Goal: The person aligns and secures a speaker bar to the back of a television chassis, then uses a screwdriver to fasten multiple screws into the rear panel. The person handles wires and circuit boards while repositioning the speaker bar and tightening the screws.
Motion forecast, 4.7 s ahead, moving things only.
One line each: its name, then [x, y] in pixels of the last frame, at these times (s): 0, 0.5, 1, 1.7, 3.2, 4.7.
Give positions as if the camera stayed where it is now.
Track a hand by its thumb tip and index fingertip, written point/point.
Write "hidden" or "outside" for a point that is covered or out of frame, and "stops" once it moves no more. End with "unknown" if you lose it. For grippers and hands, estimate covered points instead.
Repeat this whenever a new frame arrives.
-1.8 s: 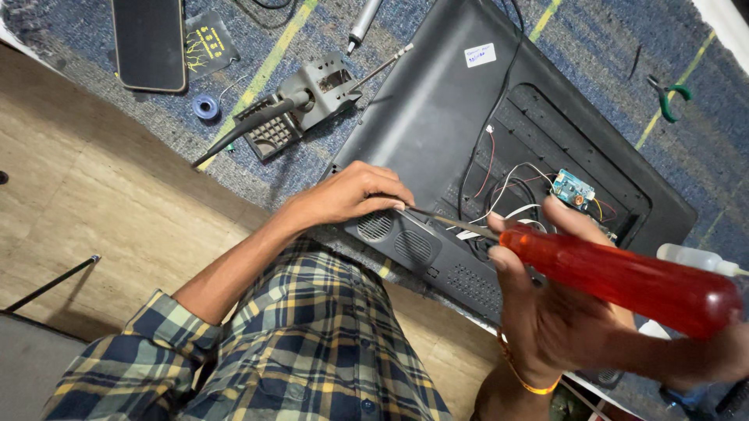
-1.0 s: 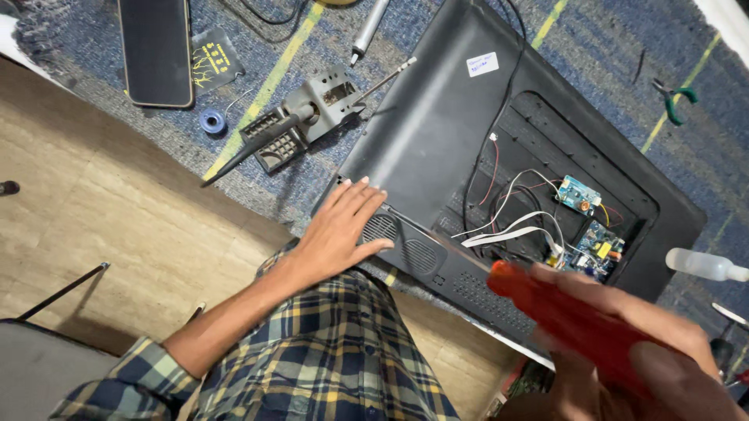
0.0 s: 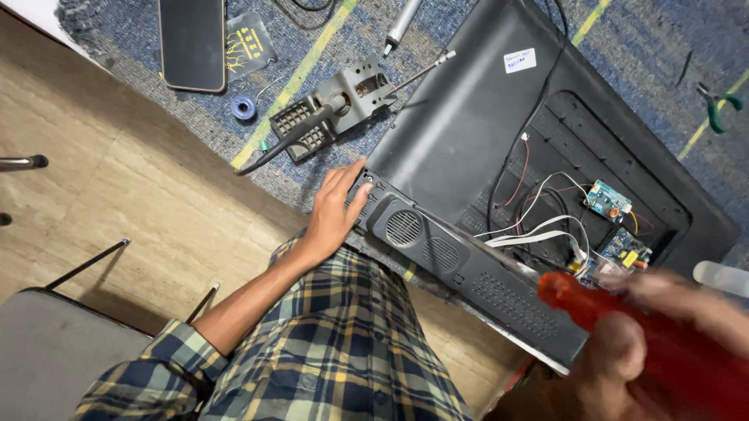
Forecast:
long red-handled screwdriver: [582, 304] [587, 291] [578, 298] [583, 303] [575, 287] [478, 286]
left hand: [368, 188]/[362, 161] [368, 187]/[360, 162] [368, 187]/[360, 163] [368, 187]/[361, 163] [355, 182]/[354, 161] [339, 215]/[337, 191]
right hand: [617, 309]/[633, 292] [619, 306]/[632, 282] [615, 314]/[631, 291] [601, 315]/[619, 295] [600, 323]/[628, 305] [471, 307]/[507, 256]

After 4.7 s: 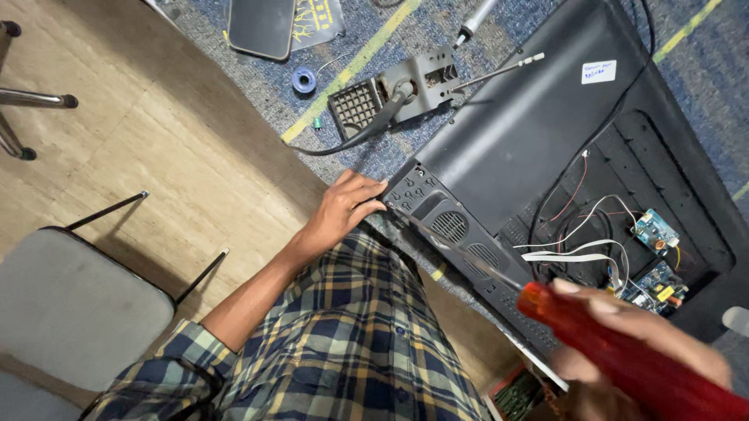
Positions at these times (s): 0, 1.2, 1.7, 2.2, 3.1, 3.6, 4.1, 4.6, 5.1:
long red-handled screwdriver: [562, 316] outside hidden hidden outside outside outside [711, 402] outside
left hand: [382, 207]/[384, 182] [409, 223]/[416, 209] [546, 366]/[557, 354] [543, 379]/[586, 350] [555, 399]/[609, 378] outside/[626, 389] [620, 385]/[636, 364] [602, 376]/[617, 363] [648, 390]/[652, 377]
right hand: [549, 335]/[604, 291] outside unknown

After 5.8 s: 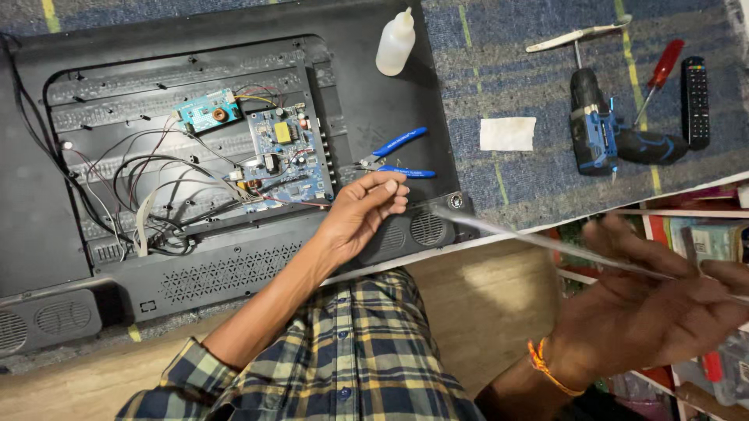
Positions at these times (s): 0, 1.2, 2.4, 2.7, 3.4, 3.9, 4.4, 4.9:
long red-handled screwdriver: [609, 262] [703, 328] [624, 227] [631, 193] [611, 207] [608, 192] [631, 151] [534, 145]
left hand: [388, 185]/[401, 181] [400, 183]/[404, 203] [422, 243]/[440, 196] [426, 244]/[442, 195] [423, 237]/[442, 195] [425, 238]/[444, 195] [441, 222]/[458, 180] [450, 220]/[449, 174]
right hand: [680, 278]/[681, 254] [577, 258]/[601, 263] [536, 210]/[531, 203] [527, 185]/[535, 181] [527, 185]/[533, 174] [528, 187]/[524, 183] [547, 162]/[549, 160] [549, 116]/[545, 106]

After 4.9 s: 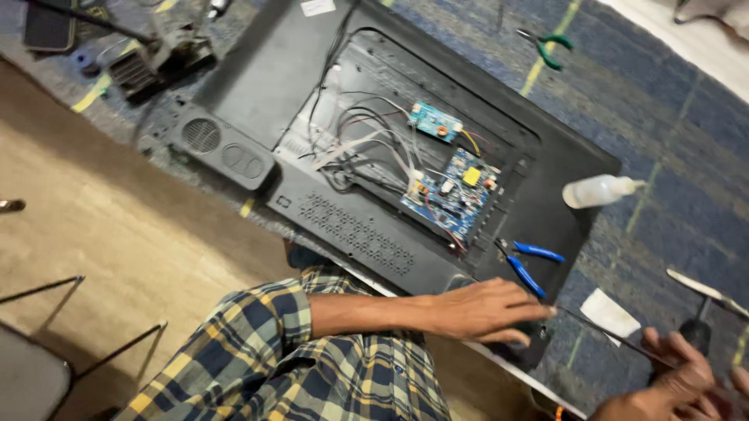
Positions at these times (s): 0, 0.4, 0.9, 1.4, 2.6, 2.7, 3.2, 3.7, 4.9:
long red-handled screwdriver: [650, 354] [563, 208] [351, 97] [270, 85] [206, 42] [209, 24] [215, 44] [304, 35] [352, 46]
left hand: [524, 348]/[552, 314] [399, 224]/[403, 209] [188, 132]/[176, 113] [183, 130]/[177, 93] [211, 103]/[205, 86] [205, 102]/[206, 87] [196, 98]/[188, 83] [214, 117]/[222, 113] [218, 114]/[223, 112]
right hand: [683, 346]/[682, 335] [460, 195]/[483, 194] [284, 98]/[304, 92] [223, 87]/[231, 82] [165, 60]/[171, 39] [164, 63]/[171, 36] [181, 61]/[176, 41] [265, 56]/[276, 50] [298, 65]/[318, 62]

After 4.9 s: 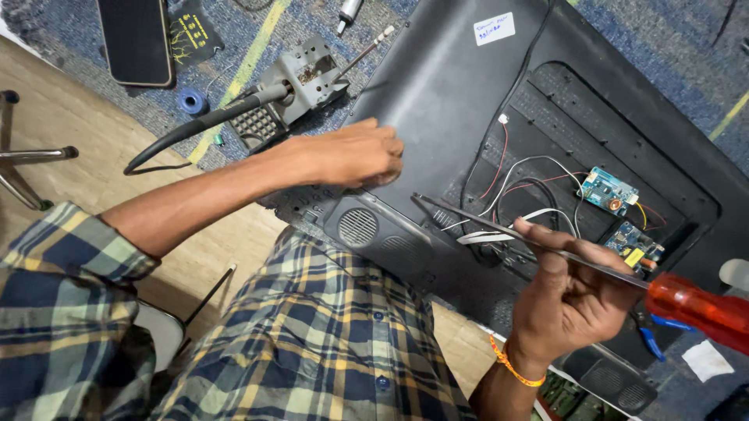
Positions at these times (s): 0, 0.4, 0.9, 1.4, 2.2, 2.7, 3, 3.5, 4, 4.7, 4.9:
long red-handled screwdriver: [673, 297] [605, 256] [622, 271] [661, 238] [692, 255] [381, 183] [375, 179] [371, 161] [369, 167] [381, 158] [423, 137]
left hand: [373, 186]/[378, 184] [375, 170]/[380, 165] [341, 241]/[365, 185] [327, 250]/[359, 196] [365, 203]/[367, 205] [369, 195]/[371, 185] [371, 191]/[375, 185] [370, 188]/[371, 185] [370, 189]/[374, 182] [367, 176]/[375, 163] [332, 156]/[331, 130]
right hand: [556, 250]/[582, 250] [506, 235]/[522, 225] [516, 233]/[527, 231] [563, 223]/[568, 215] [634, 224]/[620, 212] [397, 202]/[389, 185] [386, 205]/[381, 177] [373, 197]/[399, 197] [382, 199]/[381, 188] [395, 190]/[398, 175] [434, 178]/[437, 165]

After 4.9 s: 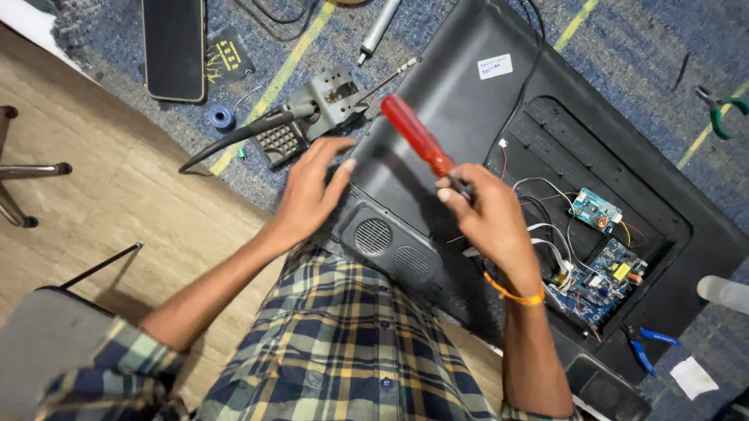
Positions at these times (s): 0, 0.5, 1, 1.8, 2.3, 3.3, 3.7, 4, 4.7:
long red-handled screwdriver: [435, 158] [460, 176] [378, 192] [661, 288] [628, 255] [687, 298] [663, 274] [584, 224] [448, 214]
small dark screw: hidden hidden hidden hidden [352, 192] [382, 190] [376, 179] [335, 197] [285, 226]
left hand: [351, 172]/[351, 149] [341, 196]/[334, 165] [361, 213]/[372, 204] [330, 188]/[343, 189] [336, 188]/[350, 189] [347, 186]/[339, 153] [351, 184]/[349, 157] [357, 175]/[359, 150] [363, 167]/[362, 149]
right hand: [445, 195]/[447, 183] [454, 209]/[457, 204] [382, 224]/[383, 217] [603, 259]/[588, 231] [564, 236]/[545, 222] [567, 246]/[575, 247] [543, 222]/[556, 228] [468, 201]/[489, 195] [366, 213]/[378, 202]

